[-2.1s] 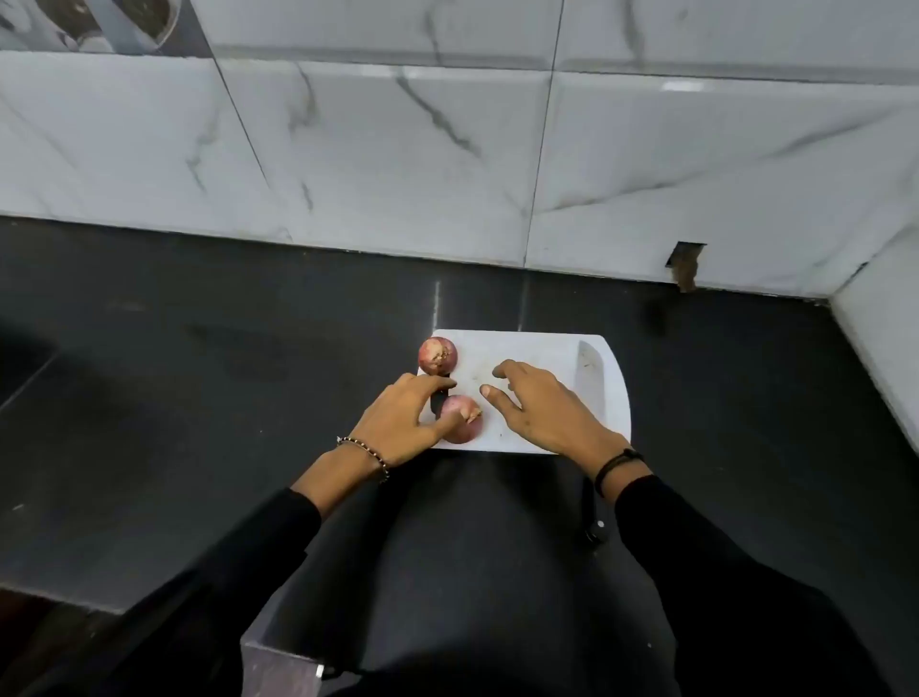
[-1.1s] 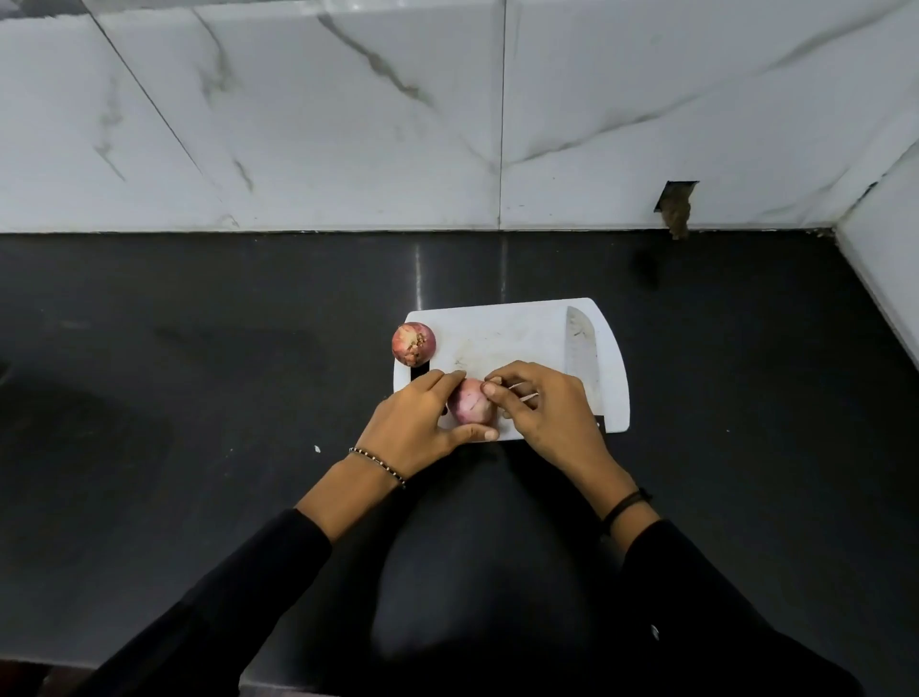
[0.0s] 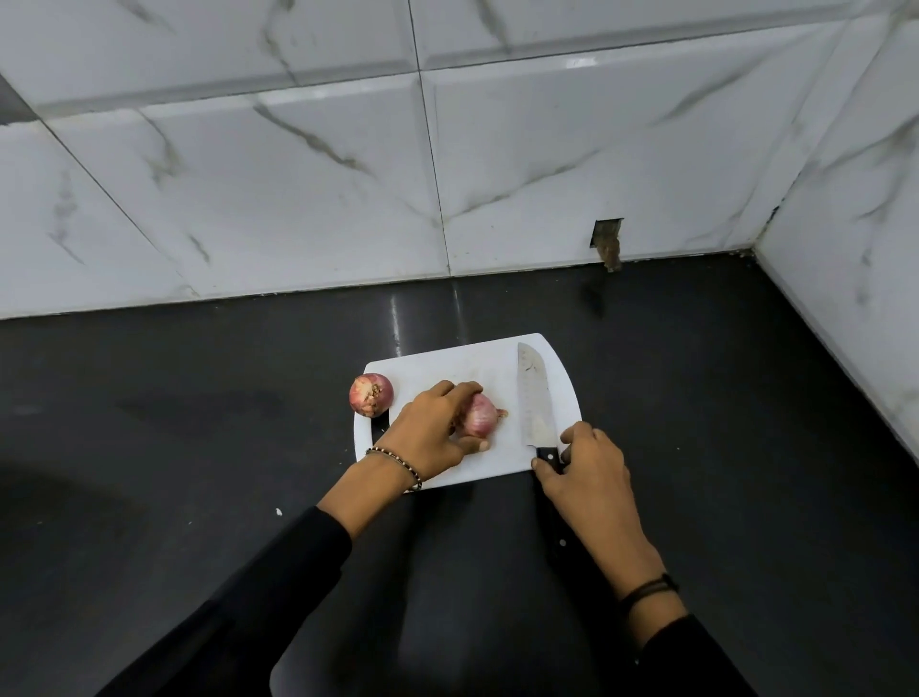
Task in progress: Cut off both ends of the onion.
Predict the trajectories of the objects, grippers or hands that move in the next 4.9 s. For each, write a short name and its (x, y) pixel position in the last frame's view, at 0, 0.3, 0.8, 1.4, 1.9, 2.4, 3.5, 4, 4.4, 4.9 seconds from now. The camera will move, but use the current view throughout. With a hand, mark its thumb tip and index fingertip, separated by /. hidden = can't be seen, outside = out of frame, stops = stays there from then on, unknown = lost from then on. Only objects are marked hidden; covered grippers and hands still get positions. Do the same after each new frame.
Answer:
red onion: (478, 417) (482, 413) (492, 414) (492, 413) (483, 409) (479, 408) (480, 402) (481, 397) (485, 397) (489, 392)
black-handled knife: (540, 425) (550, 432) (564, 432) (561, 439) (554, 428) (540, 421) (533, 417) (522, 409) (513, 401) (498, 365)
left hand: (487, 441)/(479, 381) (485, 438)/(483, 380) (498, 438)/(493, 386) (497, 439)/(491, 389) (484, 432)/(480, 379) (488, 427)/(477, 371) (493, 420)/(479, 367) (480, 415)/(478, 381) (485, 412)/(483, 392) (490, 405)/(488, 379)
right hand: (536, 456)/(561, 440) (536, 462)/(537, 452) (558, 448)/(557, 477) (548, 454)/(547, 474) (542, 447)/(548, 477) (528, 447)/(533, 469) (525, 440)/(530, 471) (525, 436)/(524, 462) (518, 446)/(521, 455) (511, 410)/(515, 433)

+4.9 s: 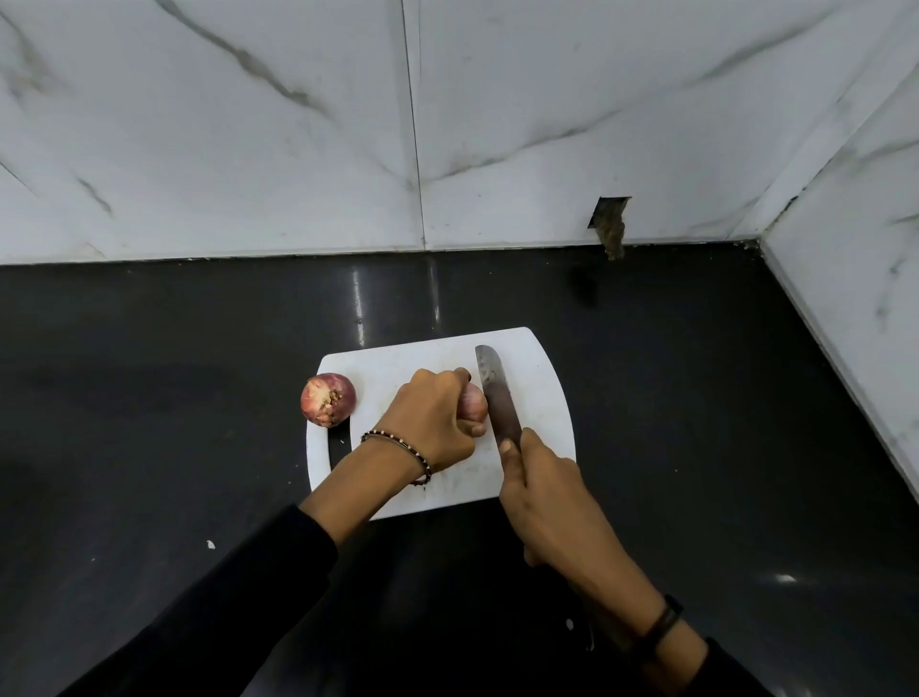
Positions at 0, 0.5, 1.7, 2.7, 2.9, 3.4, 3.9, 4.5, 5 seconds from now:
red onion: (471, 402) (471, 400) (477, 398) (481, 404) (473, 408) (434, 436) (429, 440) (426, 446) (442, 444)
black-handled knife: (503, 410) (495, 406) (491, 413) (502, 408) (539, 416) (500, 442) (526, 445) (485, 447) (602, 445)
onion stem end: hidden hidden hidden (530, 443) (530, 443) (530, 443) (548, 435) (541, 420) (620, 419)
left hand: (472, 419)/(470, 386) (476, 415)/(469, 385) (480, 413)/(471, 395) (484, 419)/(467, 412) (490, 431)/(466, 396) (449, 468)/(420, 401) (439, 470)/(420, 401) (437, 476)/(412, 415) (468, 464)/(438, 410)
right hand: (501, 434)/(503, 459) (492, 439)/(493, 446) (485, 458)/(490, 452) (521, 468)/(521, 435) (542, 447)/(547, 462) (501, 471)/(507, 486) (528, 480)/(532, 483) (492, 481)/(503, 489) (603, 471)/(607, 490)

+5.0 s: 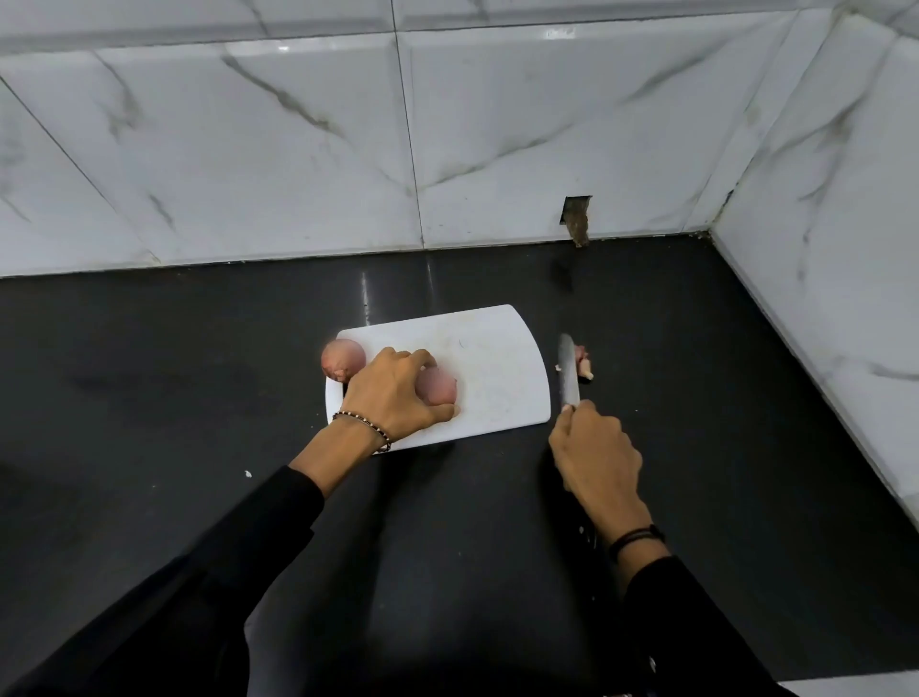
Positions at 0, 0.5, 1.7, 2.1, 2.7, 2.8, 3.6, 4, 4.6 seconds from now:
red onion: (437, 387) (481, 370) (464, 376) (474, 372) (480, 368) (476, 367) (492, 370) (489, 371) (474, 372)
black-handled knife: (569, 384) (545, 369) (499, 384) (504, 381) (506, 377) (500, 372) (497, 361) (498, 384) (518, 383)
left hand: (457, 401)/(433, 362) (499, 386)/(478, 344) (477, 399)/(461, 348) (477, 386)/(466, 351) (484, 385)/(472, 361) (476, 382)/(470, 360) (492, 373)/(483, 363) (491, 377)/(483, 362) (480, 391)/(467, 346)
right hand: (569, 403)/(575, 424) (542, 391)/(542, 417) (501, 403)/(508, 429) (505, 402)/(511, 422) (507, 412)/(512, 412) (503, 408)/(510, 413) (502, 408)/(500, 398) (498, 439)/(499, 419) (524, 419)/(528, 420)

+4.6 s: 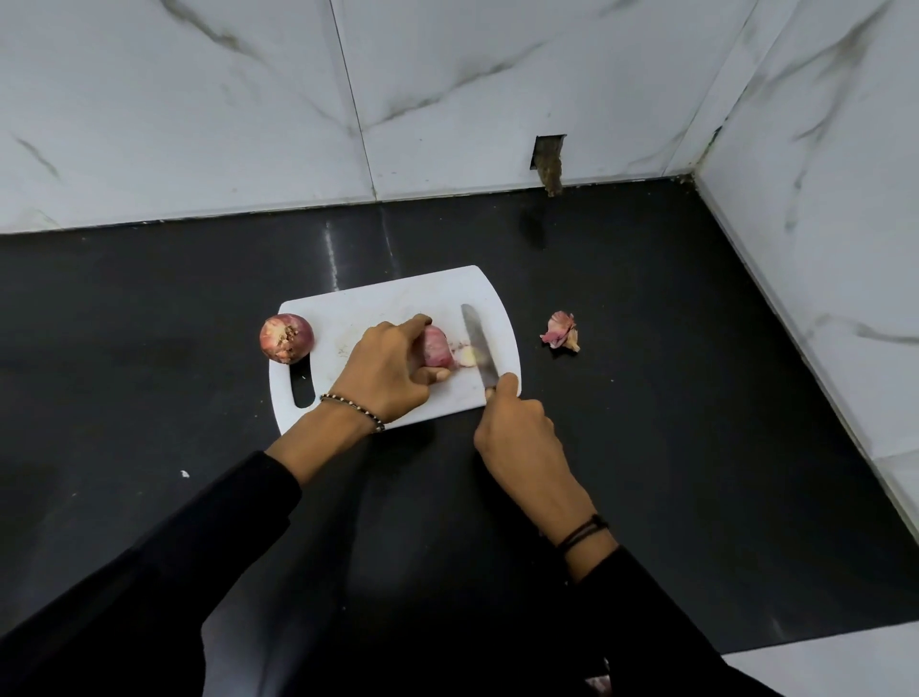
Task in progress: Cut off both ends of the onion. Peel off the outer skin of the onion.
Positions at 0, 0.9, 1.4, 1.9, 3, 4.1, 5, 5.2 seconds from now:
red onion: (435, 348) (427, 356) (423, 377) (403, 389) (391, 400) (417, 414) (528, 376) (537, 374)
black-handled knife: (484, 359) (470, 371) (462, 370) (500, 360) (534, 361) (468, 376) (456, 330) (456, 330)
onion root end slice: (465, 355) (465, 355) (459, 363) (483, 363) (557, 365) (550, 371) hidden hidden
left hand: (442, 370)/(427, 318) (439, 383)/(423, 321) (444, 400)/(407, 364) (419, 417)/(394, 352) (418, 413)/(381, 373) (446, 441)/(413, 375) (546, 407)/(534, 339) (553, 401)/(545, 337)
right hand: (491, 399)/(496, 400) (475, 403)/(485, 414) (487, 429)/(484, 404) (506, 402)/(514, 411) (540, 397)/(546, 407) (471, 391)/(481, 382) (569, 355)/(563, 352) (563, 358)/(564, 354)

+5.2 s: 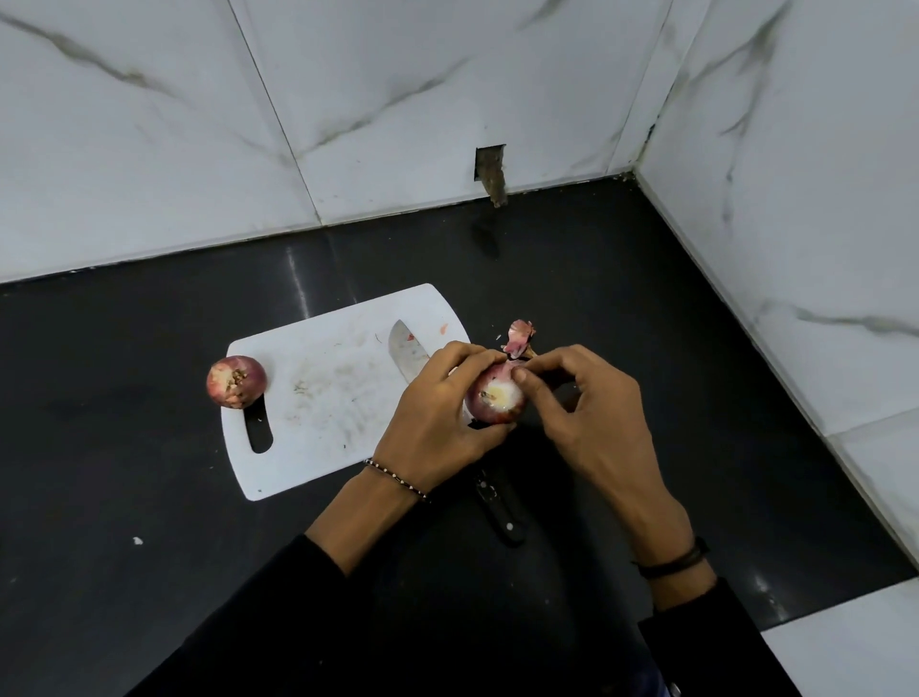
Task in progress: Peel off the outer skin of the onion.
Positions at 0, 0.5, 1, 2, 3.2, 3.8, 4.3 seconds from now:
red onion: (495, 394) (506, 391) (510, 391) (492, 354) (492, 346) (498, 342) (502, 382)
left hand: (515, 420)/(501, 355) (530, 421)/(509, 353) (527, 422)/(512, 353) (487, 321)/(497, 333) (478, 313)/(521, 341) (500, 298)/(524, 340) (502, 344)/(531, 377)
right hand: (520, 376)/(521, 371) (556, 369)/(557, 360) (547, 357)/(547, 368) (570, 354)/(566, 347) (543, 368)/(538, 360) (487, 368)/(520, 304) (539, 275)/(530, 272)

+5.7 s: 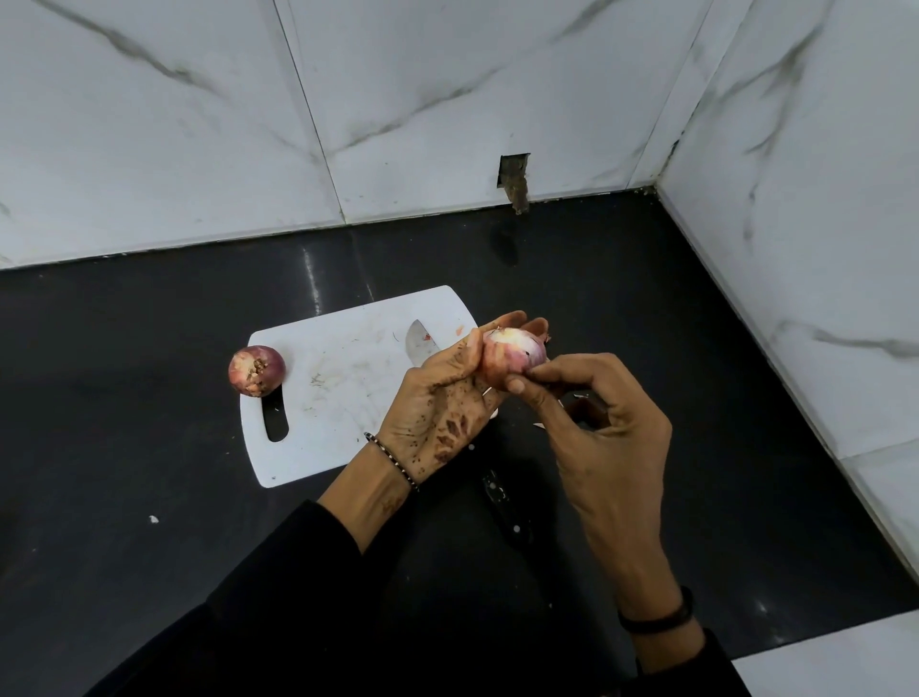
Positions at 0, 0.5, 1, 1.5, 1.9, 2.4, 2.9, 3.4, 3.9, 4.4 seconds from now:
red onion: (513, 356) (515, 359) (509, 354) (510, 352) (506, 359) (500, 370) (501, 373) (491, 358) (483, 354) (490, 369)
large pink onion peel: hidden hidden hidden hidden hidden (529, 359) (536, 351) (516, 381) (557, 382) (583, 378)
left hand: (492, 332)/(519, 321) (497, 335)/(529, 324) (491, 324)/(513, 323) (488, 329)/(516, 342) (493, 337)/(514, 345) (510, 358)/(517, 362) (521, 362)/(517, 364) (484, 338)/(498, 352) (472, 338)/(489, 343) (472, 354)/(497, 346)
right hand: (518, 387)/(534, 371) (524, 385)/(541, 359) (521, 376)/(543, 342) (533, 376)/(531, 365) (526, 396)/(521, 387) (530, 375)/(550, 346) (541, 358)/(559, 333) (520, 394)/(531, 364) (555, 397)/(564, 372) (538, 382)/(549, 356)

